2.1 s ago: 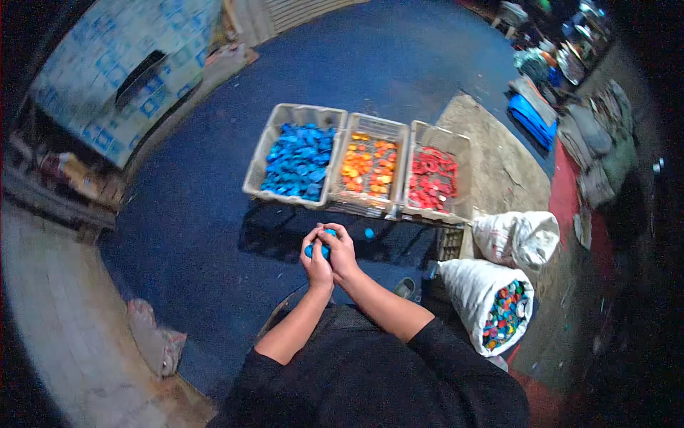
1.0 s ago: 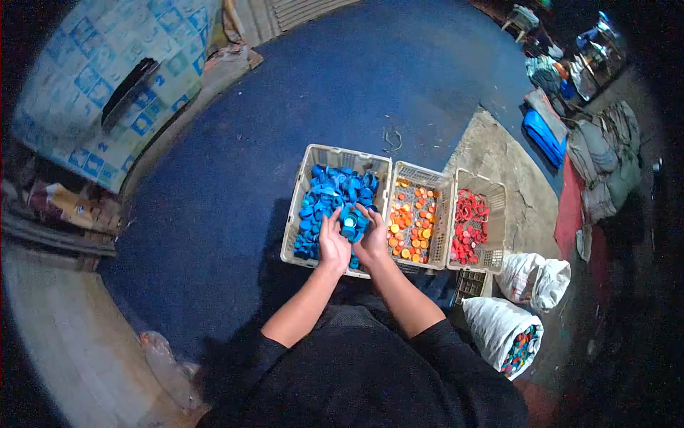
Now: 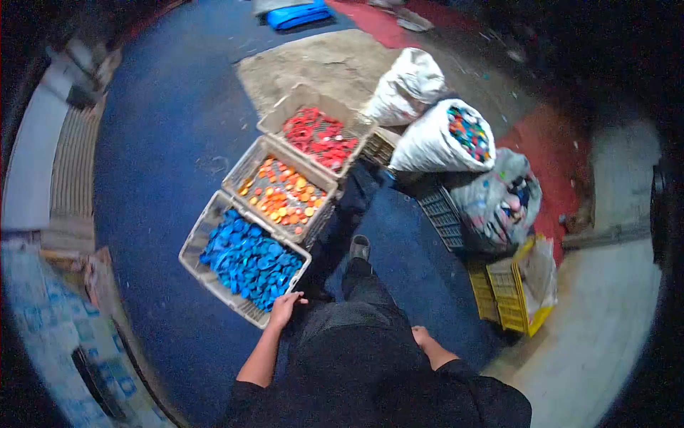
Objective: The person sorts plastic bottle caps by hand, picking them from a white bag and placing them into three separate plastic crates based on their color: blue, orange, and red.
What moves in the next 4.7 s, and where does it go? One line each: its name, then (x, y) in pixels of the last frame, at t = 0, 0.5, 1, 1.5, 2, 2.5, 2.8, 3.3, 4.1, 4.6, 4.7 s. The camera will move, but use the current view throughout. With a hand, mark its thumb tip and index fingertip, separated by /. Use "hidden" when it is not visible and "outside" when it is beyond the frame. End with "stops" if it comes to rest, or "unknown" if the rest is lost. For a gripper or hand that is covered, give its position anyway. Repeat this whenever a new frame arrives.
handful of orange bottle caps: hidden hidden hidden hidden hidden (481, 127) (489, 123) (490, 127) (499, 122) (495, 116) (483, 118)
left hand: (296, 293)/(303, 294) (353, 241)/(351, 245) (378, 195)/(376, 198) (455, 123)/(458, 118) (451, 133)/(455, 129) (451, 134)/(454, 131) (451, 134)/(455, 131) (450, 135)/(453, 132) (482, 118)/(481, 117) (471, 110)/(472, 118) (472, 108)/(478, 120)
right hand: (406, 327)/(405, 328) (439, 291)/(436, 293) (453, 261)/(449, 265) (485, 171)/(485, 170) (468, 125)/(464, 122) (480, 128)/(482, 127) (493, 123)/(488, 120) (489, 127)/(492, 120) (504, 122)/(496, 119) (497, 119)/(497, 116) (487, 118)/(488, 116)

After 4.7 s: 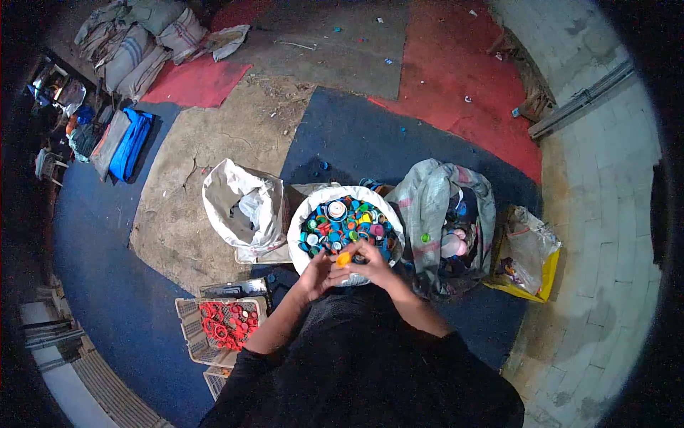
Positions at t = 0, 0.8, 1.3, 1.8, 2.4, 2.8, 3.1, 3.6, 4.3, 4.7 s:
handful of orange bottle caps: (343, 259) (299, 281) (296, 284) (316, 268) (327, 269) (305, 278) (299, 284) (292, 291) (335, 245) (337, 246)
left hand: (321, 249)/(341, 255) (292, 267)/(303, 271) (290, 271)/(300, 273) (309, 255)/(322, 257) (318, 254)/(330, 258) (296, 263)/(307, 269) (288, 270)/(299, 276) (283, 279)/(293, 283) (329, 240)/(336, 233) (324, 234)/(333, 225)
right hand: (347, 267)/(349, 255) (329, 247)/(327, 243) (336, 253)/(339, 249) (357, 247)/(354, 237) (338, 264)/(337, 247) (336, 246)/(342, 243) (320, 224)/(320, 221) (325, 244)/(325, 231) (348, 242)/(340, 236) (340, 248)/(336, 236)

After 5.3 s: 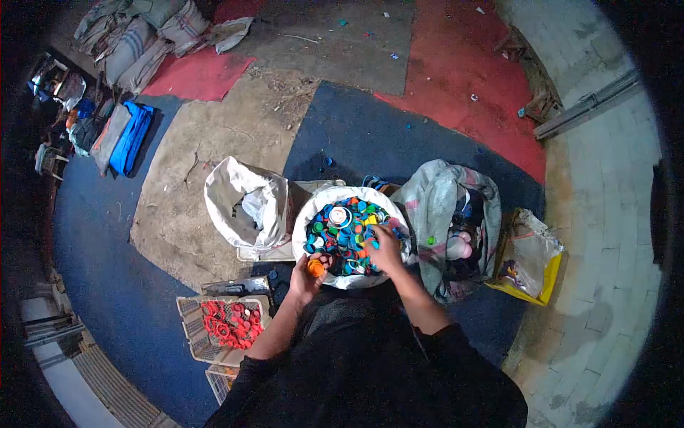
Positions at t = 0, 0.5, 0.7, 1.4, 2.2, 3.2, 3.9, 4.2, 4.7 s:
handful of orange bottle caps: (316, 269) (302, 274) (304, 274) (306, 283) (313, 282) (338, 272) (313, 280) (321, 278) (326, 274)
left hand: (303, 254)/(320, 255) (293, 259)/(302, 263) (297, 259)/(305, 263) (299, 269)/(307, 273) (305, 269)/(316, 271) (327, 254)/(344, 260) (306, 265)/(315, 272) (314, 261)/(322, 268) (320, 258)/(332, 264)
right hand: (366, 243)/(371, 229) (364, 247)/(366, 242) (361, 235)/(360, 230) (375, 267)/(374, 240) (371, 254)/(374, 247) (365, 267)/(363, 260) (395, 276)/(400, 265) (380, 278)/(385, 270) (372, 265)/(374, 264)

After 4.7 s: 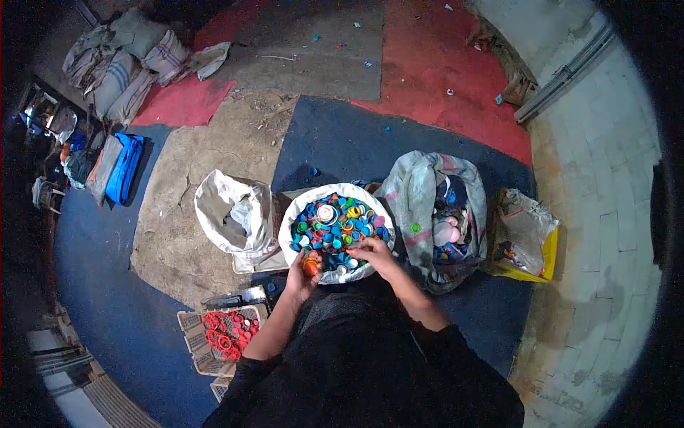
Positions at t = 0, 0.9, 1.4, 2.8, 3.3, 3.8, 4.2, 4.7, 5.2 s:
handful of orange bottle caps: (310, 265) (275, 285) (273, 285) (309, 258) (313, 257) (300, 270) (297, 269) stops
left hand: (303, 250)/(315, 254) (267, 271)/(273, 277) (263, 271)/(271, 278) (301, 242)/(311, 249) (308, 240)/(315, 247) (295, 254)/(302, 260) (295, 253)/(302, 257) (293, 253)/(300, 258) (290, 256)/(292, 265)
right hand: (354, 252)/(355, 251) (350, 247)/(344, 242) (331, 252)/(326, 244) (347, 247)/(345, 238) (338, 246)/(333, 237) (318, 241)/(312, 226) (331, 256)/(329, 247) (327, 233)/(325, 217) (322, 213)/(323, 206)

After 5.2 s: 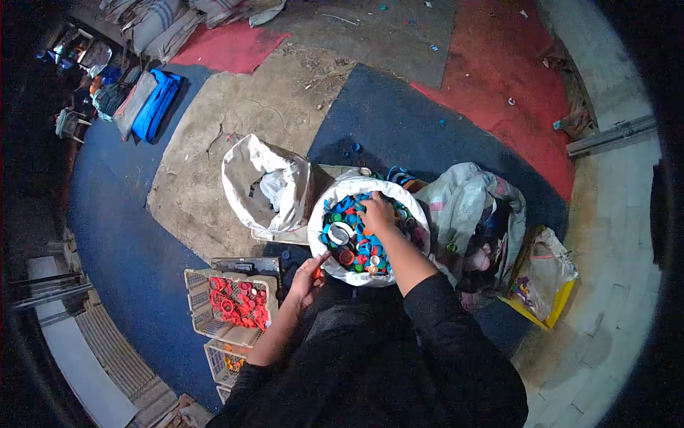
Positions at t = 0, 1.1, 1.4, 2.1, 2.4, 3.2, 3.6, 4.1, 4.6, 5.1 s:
handful of orange bottle caps: (317, 274) (343, 263) (346, 263) (351, 265) (352, 267) (357, 265) (340, 259) (328, 257) (324, 263) (324, 270)
left hand: (318, 257)/(318, 267) (355, 257)/(359, 254) (359, 259)/(360, 259) (363, 260)/(365, 259) (364, 263)/(366, 263) (357, 246)/(366, 256) (338, 241)/(343, 250) (327, 239)/(332, 246) (325, 244)/(329, 251) (325, 252)/(329, 259)
right hand: (361, 211)/(365, 204) (366, 253)/(365, 252) (369, 255)/(366, 252) (369, 261)/(368, 251) (371, 267)/(371, 257) (368, 267)/(369, 261) (377, 226)/(382, 215) (370, 221)/(378, 218) (370, 212)/(378, 207) (360, 206)/(358, 192)

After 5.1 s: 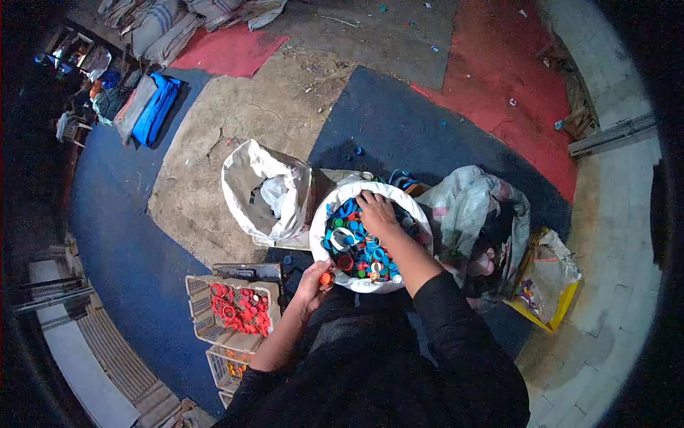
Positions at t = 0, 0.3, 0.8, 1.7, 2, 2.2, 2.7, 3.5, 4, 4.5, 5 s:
handful of orange bottle caps: (326, 278) (327, 284) (328, 295) (322, 290) (347, 280) (358, 277) (329, 272) (332, 263) (332, 265) (332, 272) (322, 281)
left hand: (328, 260)/(331, 268) (326, 264)/(333, 272) (327, 277)/(332, 285) (316, 274)/(326, 281) (336, 261)/(353, 268) (349, 257)/(365, 265) (322, 255)/(333, 261) (326, 250)/(333, 249) (327, 252)/(334, 252) (326, 260)/(332, 261) (317, 272)/(323, 270)
right hand: (363, 213)/(360, 198) (357, 212)/(362, 198) (363, 228)/(362, 215) (366, 252)/(363, 244) (368, 288)/(367, 279) (362, 291)/(362, 282) (387, 240)/(401, 223) (379, 208)/(383, 201) (378, 208)/(385, 197) (381, 202)/(383, 198) (379, 201)/(382, 199)

